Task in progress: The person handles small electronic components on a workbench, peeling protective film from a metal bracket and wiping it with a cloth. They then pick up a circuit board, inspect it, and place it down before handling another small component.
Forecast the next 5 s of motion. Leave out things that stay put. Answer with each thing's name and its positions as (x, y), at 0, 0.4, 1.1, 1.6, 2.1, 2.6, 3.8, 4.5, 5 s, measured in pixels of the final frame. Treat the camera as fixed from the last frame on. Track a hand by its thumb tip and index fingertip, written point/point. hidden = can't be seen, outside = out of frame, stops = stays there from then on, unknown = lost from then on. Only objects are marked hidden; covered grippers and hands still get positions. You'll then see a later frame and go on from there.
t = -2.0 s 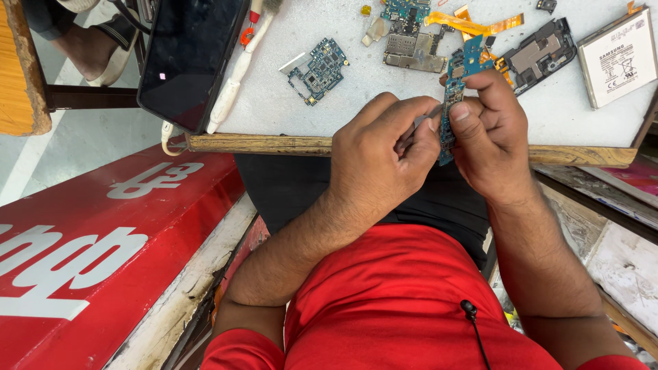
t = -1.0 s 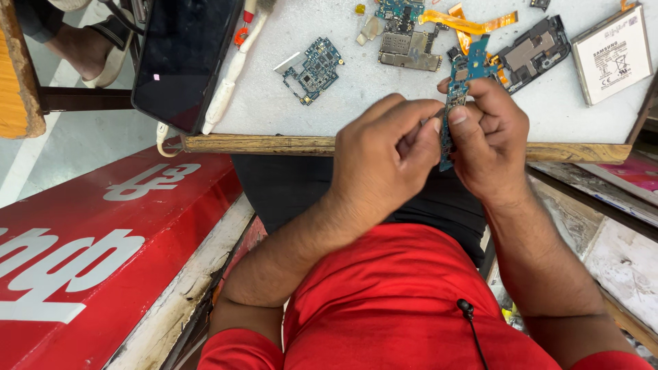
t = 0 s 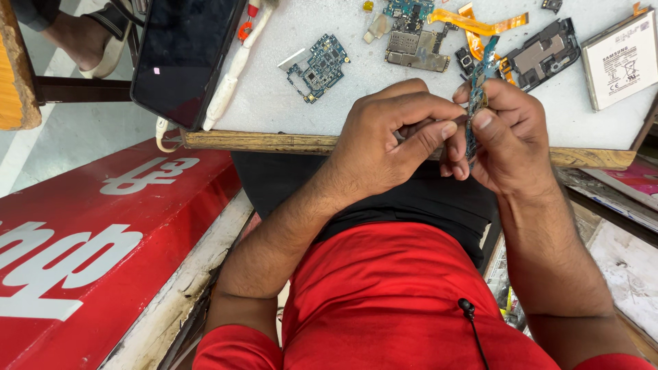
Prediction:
long blue circuit board: (476, 99) (475, 89) (467, 87) (468, 93) (469, 100) (475, 108) (466, 96) (470, 107) (460, 99)
thin metal pry tool: (419, 126) (417, 133) (417, 130) hidden hidden hidden (410, 144) hidden hidden
left hand: (452, 125)/(459, 114) (441, 127)/(439, 114) (442, 120)/(444, 99) (440, 124)/(443, 100) (446, 128)/(451, 109) (451, 130)/(457, 118) (437, 128)/(441, 109) (438, 136)/(451, 121) (432, 133)/(432, 115)
right hand: (485, 113)/(460, 105) (484, 97)/(469, 83) (471, 104)/(464, 83) unknown

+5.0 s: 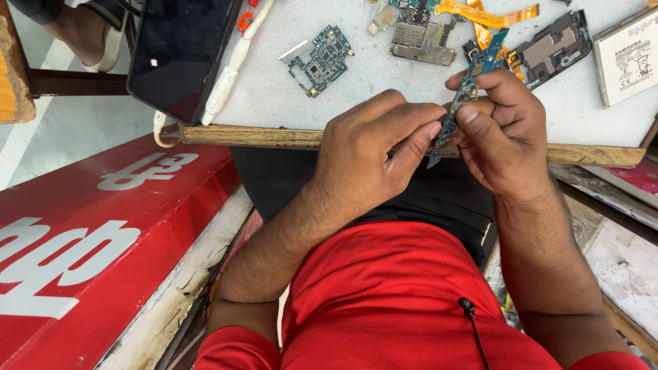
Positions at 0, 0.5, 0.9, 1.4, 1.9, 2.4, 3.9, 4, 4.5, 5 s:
long blue circuit board: (465, 95) (464, 97) (463, 87) (468, 75) (470, 75) (466, 83) (468, 87) (465, 88) (450, 102) (436, 100)
thin metal pry tool: hidden hidden (423, 98) (415, 109) (408, 119) hidden (412, 101) hidden hidden hidden
left hand: (437, 129)/(438, 111) (428, 128)/(442, 116) (419, 103)/(420, 87) (433, 111)/(429, 100) (440, 105)/(438, 91) (439, 110)/(444, 94) (416, 109)/(431, 85) (419, 118)/(434, 95) (411, 124)/(413, 108) (407, 115)/(407, 107)
right hand: (469, 111)/(468, 83) (467, 110)/(460, 90) (472, 99)/(470, 68) (463, 96)/(475, 53) (462, 97)/(473, 59) (458, 104)/(466, 72) (465, 103)/(471, 66) (461, 105)/(471, 65) (463, 118)/(477, 108) (440, 106)/(444, 108)

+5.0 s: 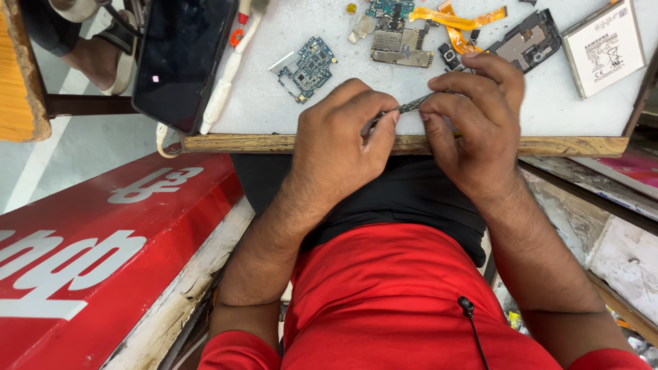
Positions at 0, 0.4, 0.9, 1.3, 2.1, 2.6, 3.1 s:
long blue circuit board: (422, 101) (417, 103) (445, 88) (458, 70) (436, 91) (436, 95) (441, 94)
left hand: (395, 117)/(394, 109) (389, 112)/(387, 106) (359, 87)/(366, 58) (416, 111)/(417, 99) (413, 113)/(413, 91) (415, 112)/(414, 113) (416, 111)/(417, 112)
right hand: (427, 107)/(431, 108) (419, 107)/(423, 108) (453, 102)/(448, 66) (460, 90)/(449, 88) (433, 108)/(438, 94) (432, 112)/(431, 101) (437, 112)/(435, 98)

